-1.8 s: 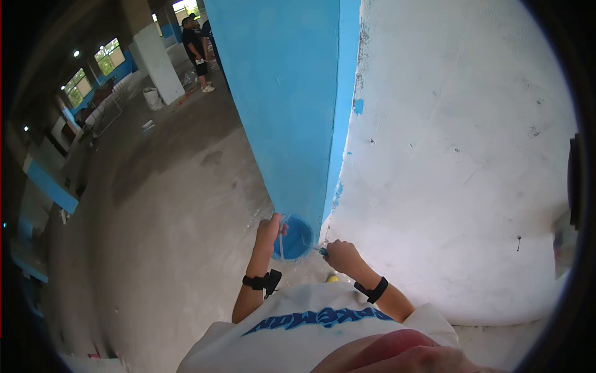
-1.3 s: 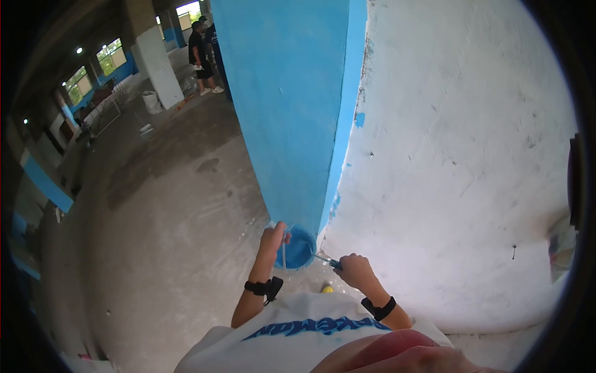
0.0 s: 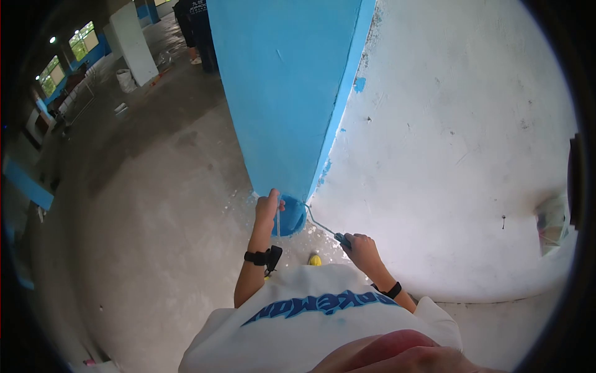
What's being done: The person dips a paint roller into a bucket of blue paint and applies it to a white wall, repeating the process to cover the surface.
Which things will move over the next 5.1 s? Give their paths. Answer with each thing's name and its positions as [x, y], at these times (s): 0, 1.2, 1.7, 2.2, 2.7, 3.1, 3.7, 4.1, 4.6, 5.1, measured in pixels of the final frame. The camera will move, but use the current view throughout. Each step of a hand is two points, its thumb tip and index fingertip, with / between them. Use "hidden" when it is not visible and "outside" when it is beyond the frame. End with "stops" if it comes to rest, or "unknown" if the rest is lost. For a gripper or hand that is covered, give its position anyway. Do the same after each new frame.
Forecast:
small bucket of blue paint: [287, 215] [223, 222] [163, 203] [134, 144] [137, 112] [151, 99] [184, 74] [198, 69] [203, 70] [203, 71]
paint roller with blue handle: [319, 224] [256, 229] [195, 206] [154, 151] [150, 121] [160, 115] [190, 91] [199, 88] stops
left hand: [278, 192]/[281, 203] [215, 197]/[224, 208] [157, 179]/[165, 189] [132, 133]/[138, 141] [137, 102]/[140, 109] [156, 87]/[157, 94] [188, 67]/[189, 72] [205, 61]/[204, 66] [211, 63]/[209, 68] [211, 66]/[208, 71]
right hand: [346, 245]/[350, 243] [281, 246]/[288, 244] [212, 214]/[217, 211] [162, 156]/[167, 156] [150, 130]/[154, 130] [156, 125]/[160, 127] [183, 100]/[186, 103] [189, 96]/[190, 99] [186, 94]/[186, 98] [183, 96]/[184, 100]

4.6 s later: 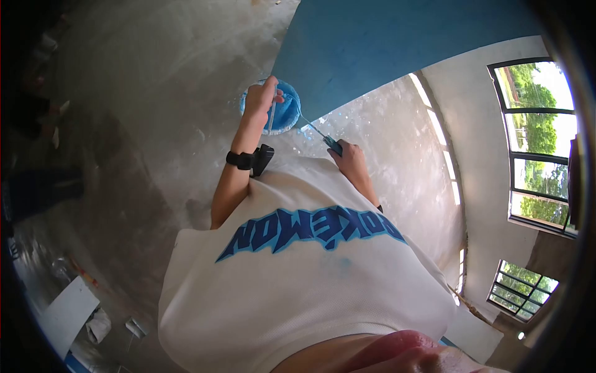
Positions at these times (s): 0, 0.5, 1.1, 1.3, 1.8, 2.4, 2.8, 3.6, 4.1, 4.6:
small bucket of blue paint: [275, 107] [273, 110] [327, 123] [348, 128] [389, 134] [387, 134] [388, 130] [422, 119] [420, 126] [416, 126]
paint roller with blue handle: [311, 124] [308, 130] [352, 137] [375, 143] [407, 150] [402, 147] [398, 147] [431, 126] [425, 126] [423, 128]
left hand: [278, 81]/[281, 92] [278, 86]/[282, 98] [321, 96]/[323, 106] [338, 101]/[340, 110] [383, 108]/[384, 116] [382, 109]/[383, 117] [385, 111]/[385, 119] [417, 103]/[416, 109] [417, 105]/[415, 111] [412, 108]/[411, 114]
right hand: [333, 150]/[339, 150] [329, 158]/[335, 157] [369, 165]/[373, 165] [389, 169]/[392, 168] [417, 178]/[420, 178] [414, 178]/[416, 177] [411, 172]/[415, 172] [444, 144]/[442, 141] [438, 145]/[435, 144] [436, 148]/[433, 146]

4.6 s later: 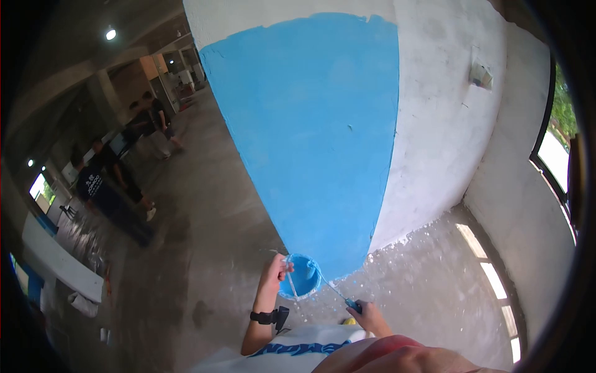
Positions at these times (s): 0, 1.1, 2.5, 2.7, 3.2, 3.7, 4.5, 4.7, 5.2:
small bucket of blue paint: [299, 277] [303, 279] [424, 211] [427, 209] [428, 225] [408, 276] [412, 322] [417, 316] [425, 310]
paint roller with blue handle: [330, 284] [333, 293] [449, 222] [452, 211] [451, 203] [417, 213] [401, 218] [398, 212] [378, 208]
left hand: [284, 256]/[289, 263] [297, 256]/[300, 263] [422, 197]/[426, 206] [423, 199]/[427, 206] [415, 227]/[418, 230] [395, 292]/[399, 292] [404, 339]/[410, 335] [415, 337]/[419, 331] [428, 328]/[431, 321]
right hand: [352, 309]/[357, 308] [353, 319]/[359, 318] [471, 235]/[474, 239] [475, 217]/[479, 224] [466, 200]/[473, 203] [427, 212]/[433, 211] [406, 220]/[411, 218] [405, 215]/[407, 212] [379, 204]/[382, 201]

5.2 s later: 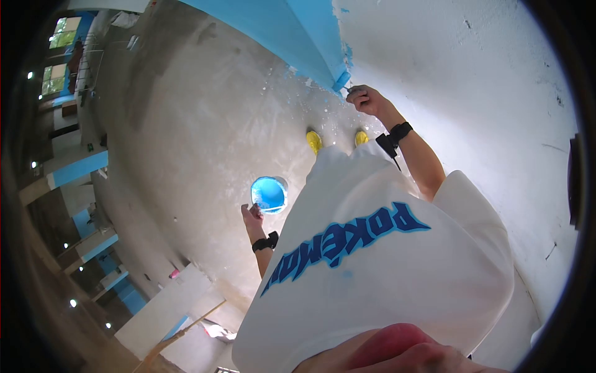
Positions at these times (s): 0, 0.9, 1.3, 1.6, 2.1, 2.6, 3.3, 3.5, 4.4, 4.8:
small bucket of blue paint: [269, 194] [274, 207] [277, 201] [272, 201] [263, 191] [268, 186] [272, 190] stops
paint roller with blue handle: [346, 88] [335, 32] [359, 59] [376, 63] [392, 61] [389, 68] [390, 51] [386, 67] outside outside
left hand: [247, 203]/[257, 204] [249, 220]/[259, 219] [254, 214]/[264, 214] [249, 211]/[259, 211] [238, 203]/[248, 202] [245, 194]/[255, 195] [249, 194]/[259, 196] [262, 190]/[248, 189] [313, 170]/[304, 158] [314, 165]/[308, 153]
right hand: [354, 87]/[359, 88] [344, 34]/[350, 35] [367, 83]/[375, 93] [389, 97]/[393, 97] [393, 92]/[398, 102] [397, 106]/[401, 112] [399, 96]/[400, 99] [398, 106]/[400, 107] [421, 76]/[425, 86] [444, 70]/[448, 80]

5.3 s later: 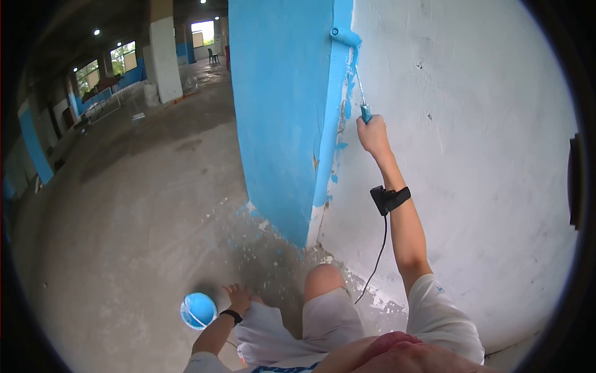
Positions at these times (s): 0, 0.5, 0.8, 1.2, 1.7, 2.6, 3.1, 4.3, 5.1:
paint roller with blue handle: [358, 75] [346, 140] [339, 179] [332, 219] [330, 244] [329, 240] [339, 227] [336, 218] [331, 241]
left hand: [248, 297]/[247, 285] [249, 303]/[255, 293] [247, 301]/[255, 290] [249, 301]/[258, 287] [243, 297]/[246, 276] [249, 293]/[254, 292] [245, 291]/[255, 298] [251, 288]/[261, 293] [252, 293]/[259, 294]
right hand: [362, 118]/[367, 129] [350, 178]/[353, 185] [342, 211]/[344, 215] [335, 243]/[337, 248] [341, 264]/[345, 267] [336, 261]/[341, 267] [343, 252]/[347, 258] [342, 245]/[345, 251] [341, 264]/[346, 268]

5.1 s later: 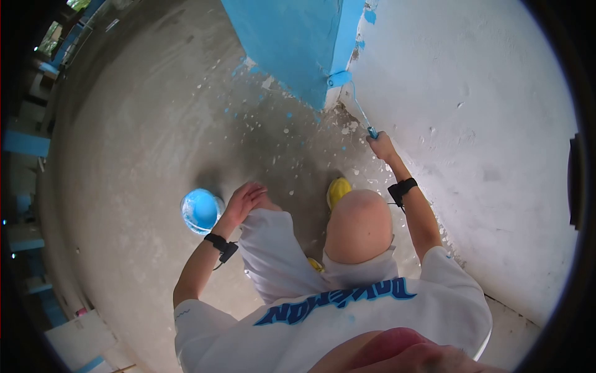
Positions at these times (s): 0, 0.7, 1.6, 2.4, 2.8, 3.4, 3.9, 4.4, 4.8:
paint roller with blue handle: [357, 103] [348, 112] [350, 109] [338, 114] [330, 121] [308, 125] [326, 132] [327, 123] [335, 117]
left hand: [249, 184]/[259, 185] [248, 189]/[257, 188] [254, 191]/[259, 189] [256, 195]/[261, 190] [255, 194]/[259, 189] [257, 194]/[261, 188] [250, 198]/[254, 192] [254, 197]/[258, 191] [255, 196]/[259, 190]
right hand: [369, 137]/[376, 143] [352, 143]/[357, 149] [369, 118]/[371, 130] [333, 132]/[339, 141] [314, 149]/[320, 154] [311, 152]/[317, 156] [324, 164]/[333, 170] [310, 153]/[315, 156] [319, 145]/[326, 149]

